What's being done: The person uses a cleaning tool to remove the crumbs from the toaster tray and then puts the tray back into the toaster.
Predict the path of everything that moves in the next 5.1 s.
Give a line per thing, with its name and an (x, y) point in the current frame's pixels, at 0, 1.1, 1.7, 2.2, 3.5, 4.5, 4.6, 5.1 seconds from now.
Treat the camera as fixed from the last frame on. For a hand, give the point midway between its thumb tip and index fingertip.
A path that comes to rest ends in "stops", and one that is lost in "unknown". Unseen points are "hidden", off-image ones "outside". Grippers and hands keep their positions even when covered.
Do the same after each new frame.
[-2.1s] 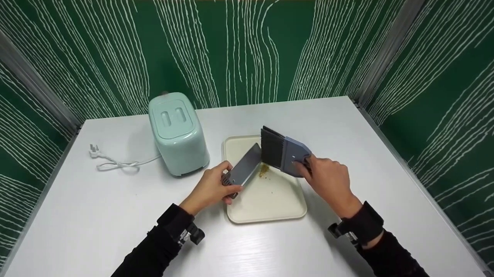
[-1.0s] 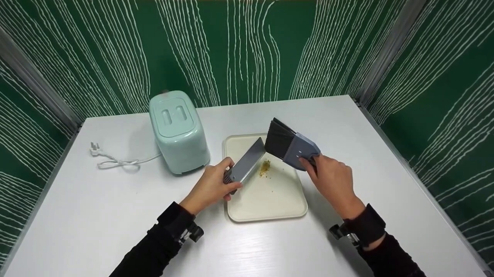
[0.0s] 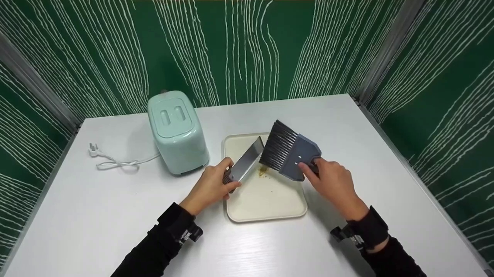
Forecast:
blue hand brush with black bristles: (293, 153) (272, 191) (277, 184) (282, 180) (280, 183) (281, 183) (281, 182) (278, 188)
right hand: (317, 169) (299, 197) (303, 190) (307, 187) (306, 190) (305, 190) (306, 189) (303, 194)

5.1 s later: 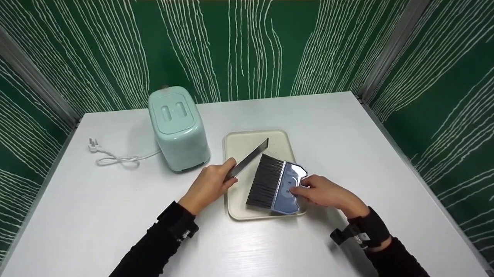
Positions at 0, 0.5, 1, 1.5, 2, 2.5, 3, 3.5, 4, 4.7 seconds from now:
blue hand brush with black bristles: (279, 186) (283, 180) (280, 186) (284, 178) (282, 182) (284, 178) (281, 186) (281, 181) (274, 179) (283, 172)

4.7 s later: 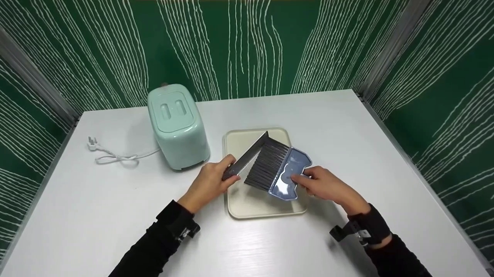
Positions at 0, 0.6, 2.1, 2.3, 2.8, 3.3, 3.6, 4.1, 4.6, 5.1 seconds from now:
blue hand brush with black bristles: (283, 171) (280, 178) (283, 175) (284, 173) (283, 176) (280, 181) (279, 181) (283, 172) stops

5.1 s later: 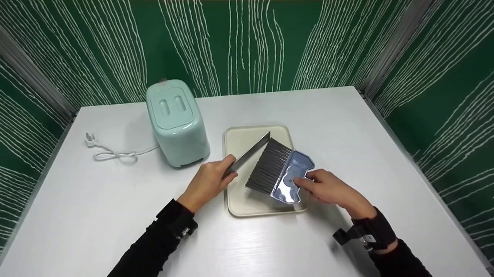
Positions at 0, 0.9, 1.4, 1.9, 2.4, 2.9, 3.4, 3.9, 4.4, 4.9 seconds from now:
gray metal crumb tray: (248, 155) (248, 155) (246, 155) (248, 155) (248, 155) (244, 151) (237, 147) (232, 146) stops
blue hand brush with black bristles: (283, 173) (281, 174) (280, 177) (281, 170) (283, 174) (290, 167) (307, 153) (321, 147) (328, 146) (331, 145)
right hand: (310, 185) (307, 185) (308, 188) (305, 182) (308, 184) (314, 179) (330, 167) (341, 160) (349, 159) (354, 158)

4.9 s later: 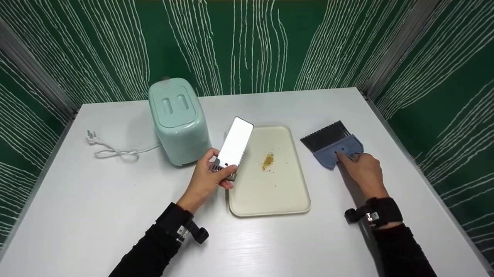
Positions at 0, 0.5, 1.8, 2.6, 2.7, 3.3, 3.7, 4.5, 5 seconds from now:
gray metal crumb tray: (233, 148) (232, 148) (237, 143) (251, 147) (250, 147) (249, 150) (248, 151) (227, 173) (205, 187)
left hand: (241, 162) (241, 161) (247, 159) (261, 162) (261, 162) (258, 163) (251, 160) (208, 126) (200, 122)
right hand: (356, 159) (353, 160) (308, 150) (255, 165) (254, 165) (255, 164) (254, 165) (239, 188) (218, 200)

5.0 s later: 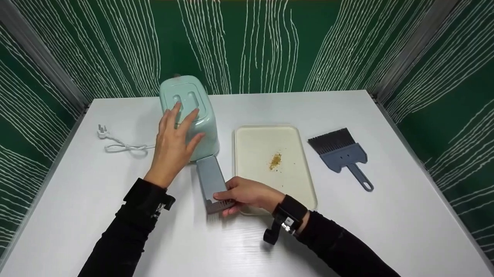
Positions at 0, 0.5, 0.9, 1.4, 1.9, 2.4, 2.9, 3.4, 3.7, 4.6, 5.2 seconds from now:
gray metal crumb tray: (213, 185) (207, 183) (205, 178) (203, 174) (203, 173) (203, 170) (205, 167) (204, 164) stops
right hand: (225, 198) (219, 194) (217, 186) (215, 179) (216, 176) (217, 167) (216, 169) (216, 164) stops

